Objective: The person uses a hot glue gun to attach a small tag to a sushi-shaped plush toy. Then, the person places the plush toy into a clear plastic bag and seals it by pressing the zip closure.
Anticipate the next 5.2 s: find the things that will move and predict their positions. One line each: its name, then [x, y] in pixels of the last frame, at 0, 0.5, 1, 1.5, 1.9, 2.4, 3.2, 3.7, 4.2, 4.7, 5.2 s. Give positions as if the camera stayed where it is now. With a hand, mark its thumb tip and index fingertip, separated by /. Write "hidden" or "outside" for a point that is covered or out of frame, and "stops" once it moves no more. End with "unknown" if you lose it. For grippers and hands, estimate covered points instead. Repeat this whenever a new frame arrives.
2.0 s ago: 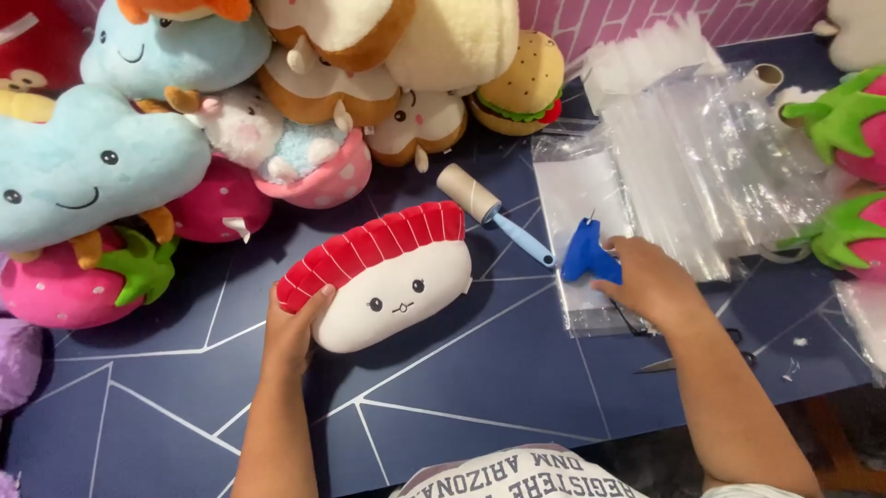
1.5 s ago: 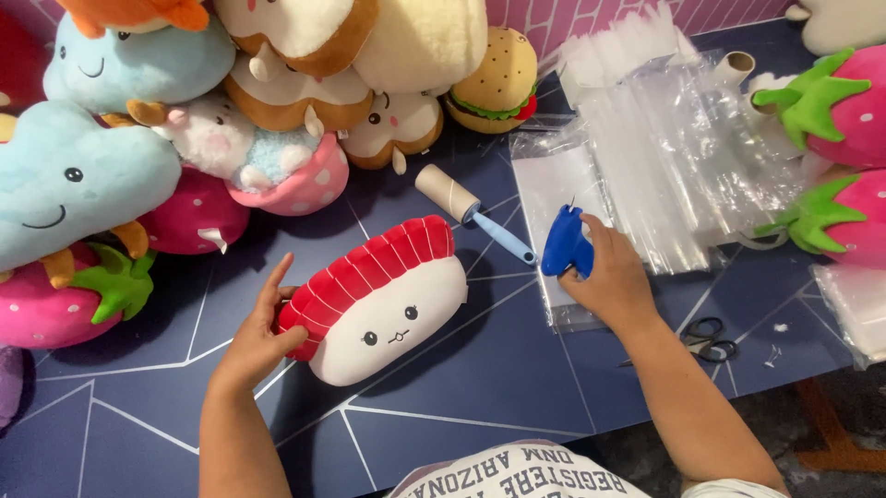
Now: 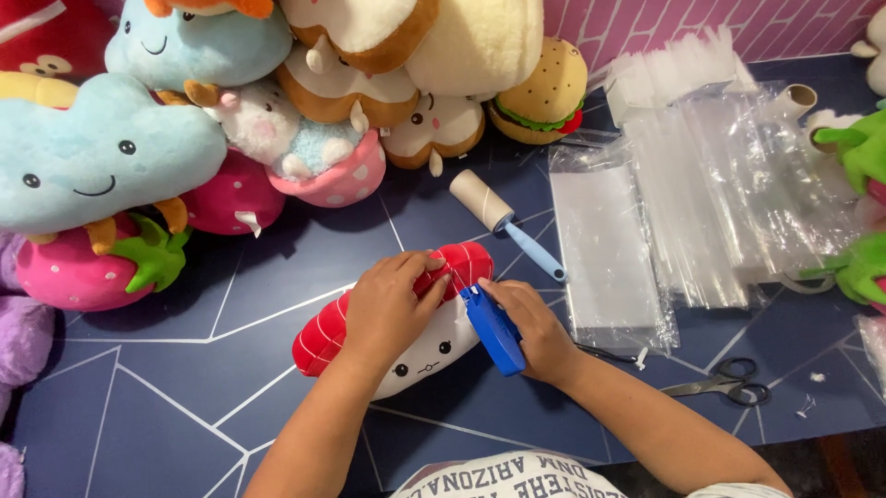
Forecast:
blue tagging gun: [493, 329] [493, 326] [492, 327] [486, 325] [487, 321] [488, 320] [496, 323] [520, 328] [516, 328] stops
left hand: [443, 284]/[435, 269] [449, 282]/[443, 259] [450, 279]/[443, 265] [448, 283]/[448, 272] [446, 286]/[452, 273] [449, 289]/[452, 274] [449, 282]/[447, 268] [446, 280]/[446, 259] [470, 290]/[471, 270] [467, 300]/[462, 298] [465, 303]/[466, 294]
right hand: [494, 335]/[481, 278] [492, 332]/[483, 279] [484, 325]/[482, 278] [484, 317]/[478, 273] [489, 314]/[494, 284] [493, 305]/[493, 295] [488, 312]/[486, 295] [494, 319]/[497, 296] [506, 310]/[506, 291] [507, 305]/[498, 294] [484, 318]/[488, 302]

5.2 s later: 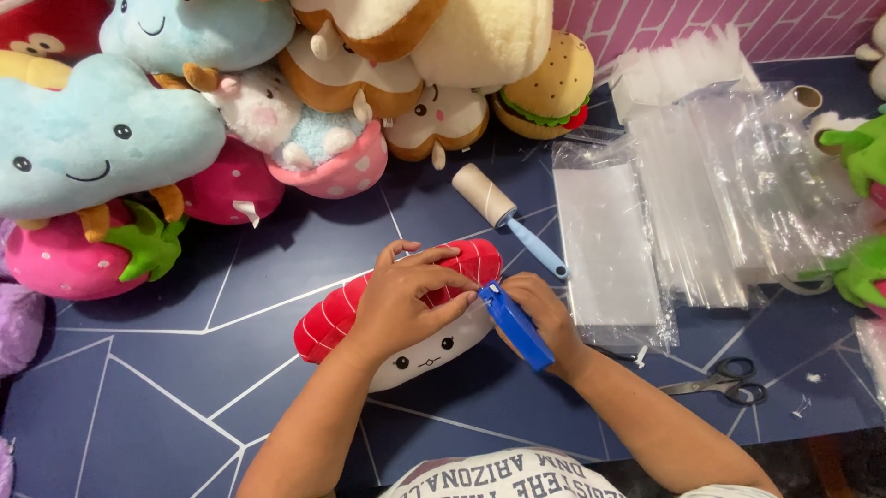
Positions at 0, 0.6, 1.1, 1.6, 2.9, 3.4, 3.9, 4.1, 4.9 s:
blue tagging gun: [516, 325] [534, 307] [526, 315] [523, 319] [536, 294] [554, 301] stops
small illustrated paper tag: hidden hidden hidden hidden hidden hidden [703, 95] [709, 94] [688, 32]
left hand: [471, 298]/[472, 290] [478, 304]/[485, 281] [485, 313]/[484, 294] [478, 301]/[479, 289] [452, 298]/[438, 251] [449, 306]/[429, 254] [454, 298]/[431, 246] [454, 298]/[431, 245] [444, 295]/[430, 254]
right hand: [489, 314]/[494, 298] [499, 307]/[497, 299] [493, 310]/[492, 303] [493, 304]/[494, 296] [551, 318]/[547, 278] [722, 160]/[727, 154] [737, 73]/[734, 67] [738, 95]/[738, 76] [711, 38]/[722, 20]

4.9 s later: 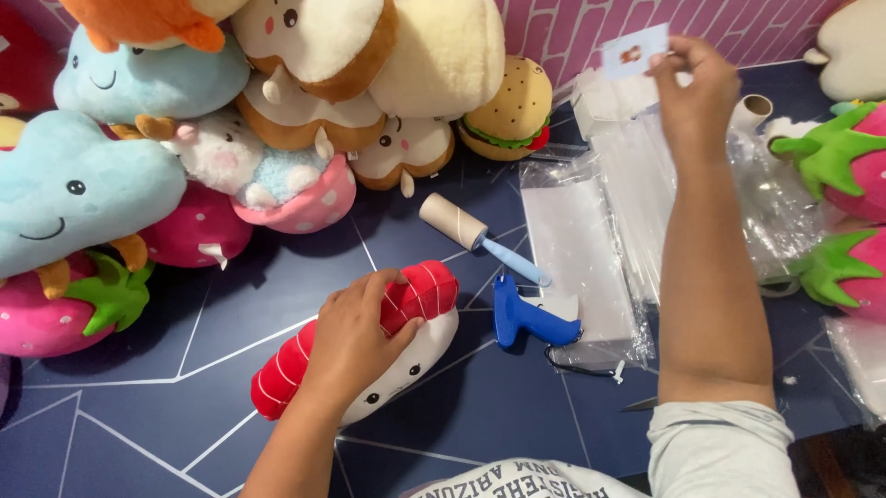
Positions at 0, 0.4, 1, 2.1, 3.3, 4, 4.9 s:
blue tagging gun: [526, 317] [526, 317] [526, 317] [526, 317] [518, 325] [464, 364] [465, 364]
small illustrated paper tag: [634, 53] [479, 283] [433, 331] [415, 333] [417, 323] [416, 332] [421, 334]
left hand: [416, 323]/[399, 283] [412, 318]/[418, 309] [417, 327]/[413, 310] [403, 324]/[398, 304] [402, 321]/[399, 308] [409, 327]/[410, 318] [405, 317]/[399, 305]
right hand: [656, 57]/[664, 39] [492, 264]/[490, 260] [440, 315]/[443, 310] [416, 308]/[416, 288] [520, 342]/[506, 291] [468, 362]/[452, 323] [485, 354]/[455, 326]

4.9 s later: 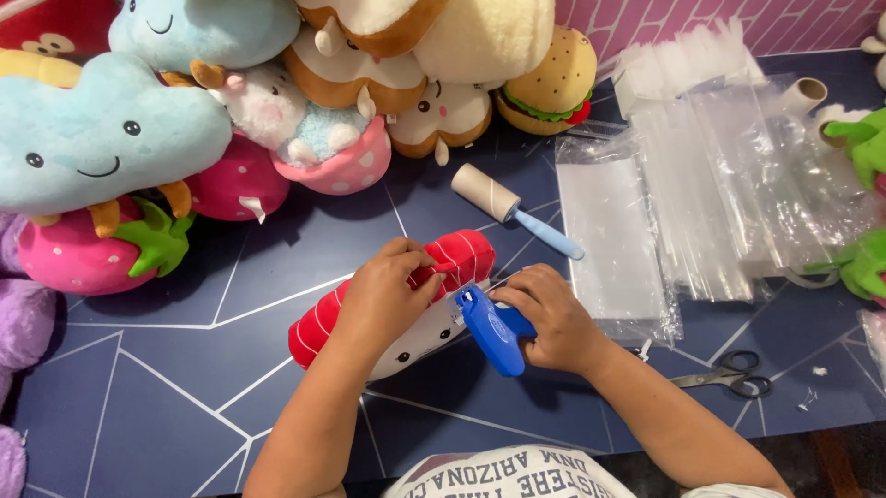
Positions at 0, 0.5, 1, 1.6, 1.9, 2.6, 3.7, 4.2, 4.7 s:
blue tagging gun: [494, 329] [486, 327] [482, 326] [473, 317] [473, 314] [466, 308] [477, 314] [493, 313] [520, 311]
right hand: [514, 323]/[487, 292] [498, 320]/[485, 293] [500, 318]/[481, 293] [496, 308]/[477, 286] [493, 298]/[479, 282] [471, 295]/[469, 277] [476, 289]/[473, 282] [480, 304]/[479, 279] [491, 302]/[497, 283]

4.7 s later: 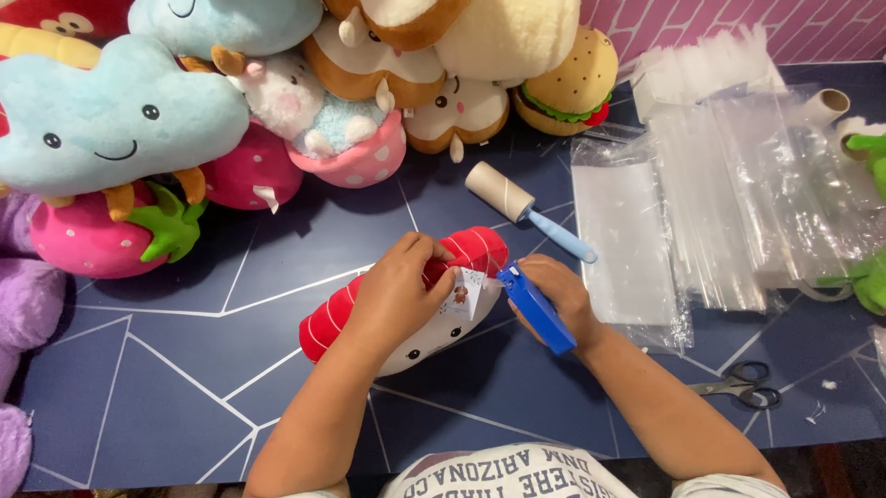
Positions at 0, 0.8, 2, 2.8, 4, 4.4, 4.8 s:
red and white sushi plush: [403, 300] [398, 292] [388, 287] [411, 297] [398, 281] stops
blue tagging gun: [536, 308] [547, 284] [549, 296] [550, 315] stops
small illustrated paper tag: [461, 293] [465, 286] [455, 269] [471, 274] hidden hidden hidden
clear plastic bag: [771, 187] [771, 187] [771, 187] [789, 185] [435, 231] [453, 282] [427, 303]
left hand: [453, 273]/[445, 263] [439, 286]/[429, 224] [328, 327]/[314, 298] [334, 286]/[329, 271] [314, 250]/[258, 134] [347, 224]/[343, 206] [353, 256]/[336, 276]
right hand: [504, 299]/[512, 279] [565, 306]/[553, 265] [541, 313]/[544, 259] [764, 220]/[780, 197] [559, 226]/[534, 192] [555, 187]/[479, 225] [473, 255]/[427, 251]

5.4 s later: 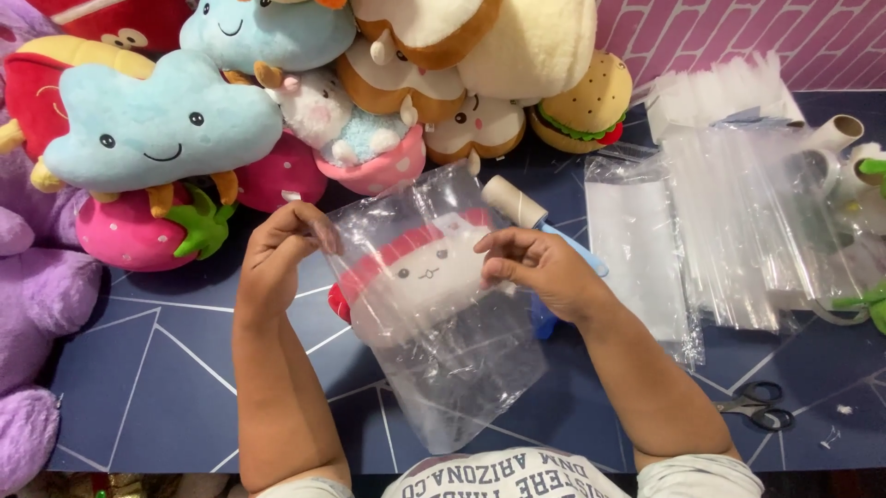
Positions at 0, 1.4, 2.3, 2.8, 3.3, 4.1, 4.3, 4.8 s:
red and white sushi plush: [415, 279] [415, 279] [410, 275] [512, 241] [520, 264] [476, 297] [472, 298] [433, 302]
small illustrated paper tag: [454, 228] [454, 228] [446, 225] [586, 221] [590, 241] [534, 266] [524, 270] [477, 274]
clear plastic bag: [432, 307] [289, 329] [265, 354] [253, 363] [259, 364] [266, 358] [276, 355] [289, 367]
left hand: [319, 244]/[326, 246] [197, 257]/[195, 251] [348, 341]/[309, 312] [350, 346]/[323, 317] [404, 341]/[404, 345] [384, 327]/[387, 330] [400, 332]/[398, 335] [416, 327]/[413, 332]
right hand: [488, 268]/[481, 246] [436, 308]/[435, 268] [465, 300]/[458, 244] [549, 294]/[588, 256] [562, 307]/[595, 274] [522, 336]/[542, 296] [513, 339]/[534, 299] [470, 341]/[489, 304]

